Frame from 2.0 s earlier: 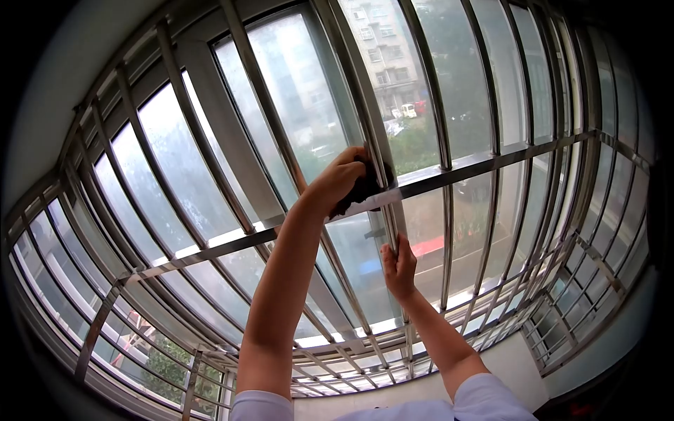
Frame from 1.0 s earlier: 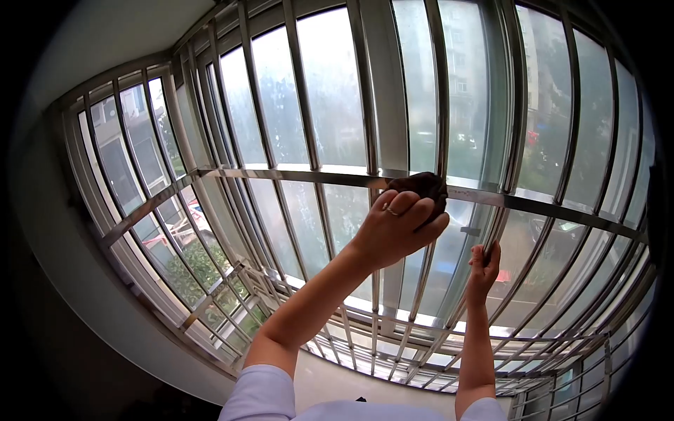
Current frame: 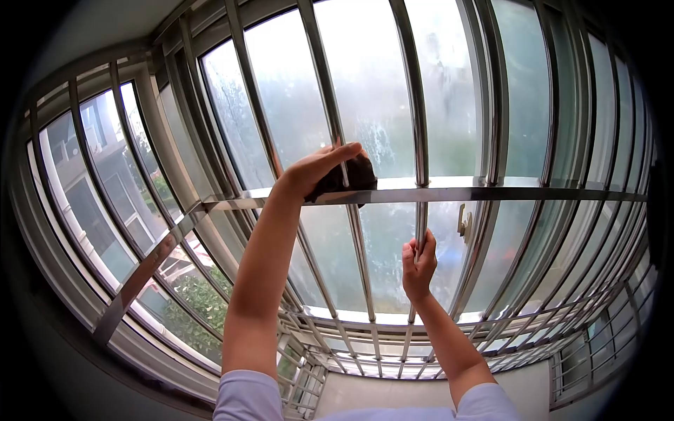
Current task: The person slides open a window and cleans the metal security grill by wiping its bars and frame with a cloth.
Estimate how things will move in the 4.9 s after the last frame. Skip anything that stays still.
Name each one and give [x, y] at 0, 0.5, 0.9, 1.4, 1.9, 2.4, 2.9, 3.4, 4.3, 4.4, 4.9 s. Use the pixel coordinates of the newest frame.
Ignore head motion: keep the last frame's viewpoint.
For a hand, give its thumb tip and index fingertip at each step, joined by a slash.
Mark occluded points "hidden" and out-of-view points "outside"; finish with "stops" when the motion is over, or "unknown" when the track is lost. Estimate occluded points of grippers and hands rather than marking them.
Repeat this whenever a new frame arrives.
dark brown cloth: [348, 177] [328, 178] [338, 193] [341, 172] [377, 191] [396, 185] [400, 190] [397, 199] [278, 209] [279, 206] [288, 203]
left hand: [357, 141]/[364, 162] [348, 183]/[323, 173] [352, 216]/[358, 205] [376, 210]/[375, 172] [401, 186]/[395, 168] [416, 188]/[415, 164] [412, 151]/[424, 152] [434, 176]/[420, 159] [263, 180]/[264, 175] [267, 173]/[282, 170] [292, 206]/[279, 186]

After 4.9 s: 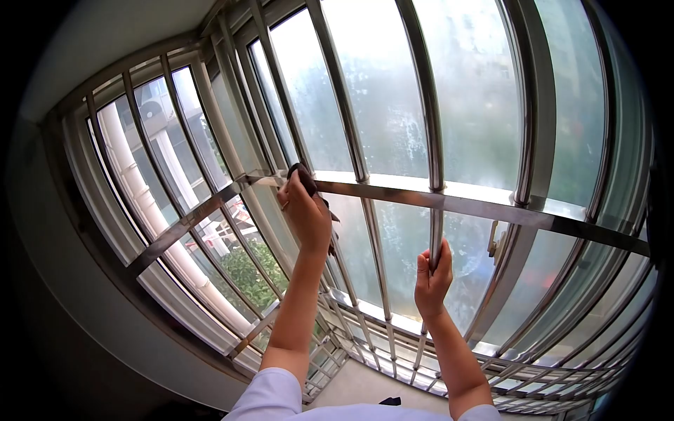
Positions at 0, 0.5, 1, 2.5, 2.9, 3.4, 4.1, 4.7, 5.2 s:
dark brown cloth: [307, 187] [292, 230] [324, 231] [269, 177] [276, 187] [269, 211] [266, 204] [285, 203] [257, 105]
left hand: [313, 190]/[299, 170] [314, 175]/[328, 163] [324, 175]/[326, 173] [274, 169]/[266, 160] [273, 193]/[271, 175] [280, 171]/[282, 172] [258, 189]/[251, 175] [272, 193]/[272, 170] [230, 74]/[216, 70]
right hand: [422, 256]/[438, 239] [421, 256]/[440, 237] [421, 258]/[434, 238] [370, 243]/[376, 242] stops

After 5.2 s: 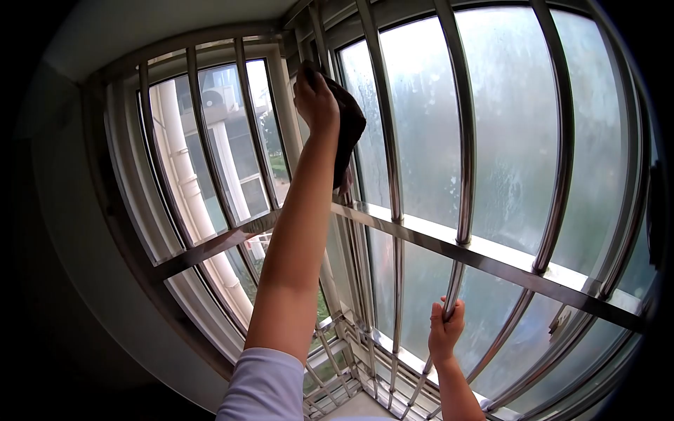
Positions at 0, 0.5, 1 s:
dark brown cloth: [345, 121] [346, 190] [287, 214]
left hand: [319, 78]/[302, 69] [333, 171]/[317, 156] [313, 201]/[299, 174]

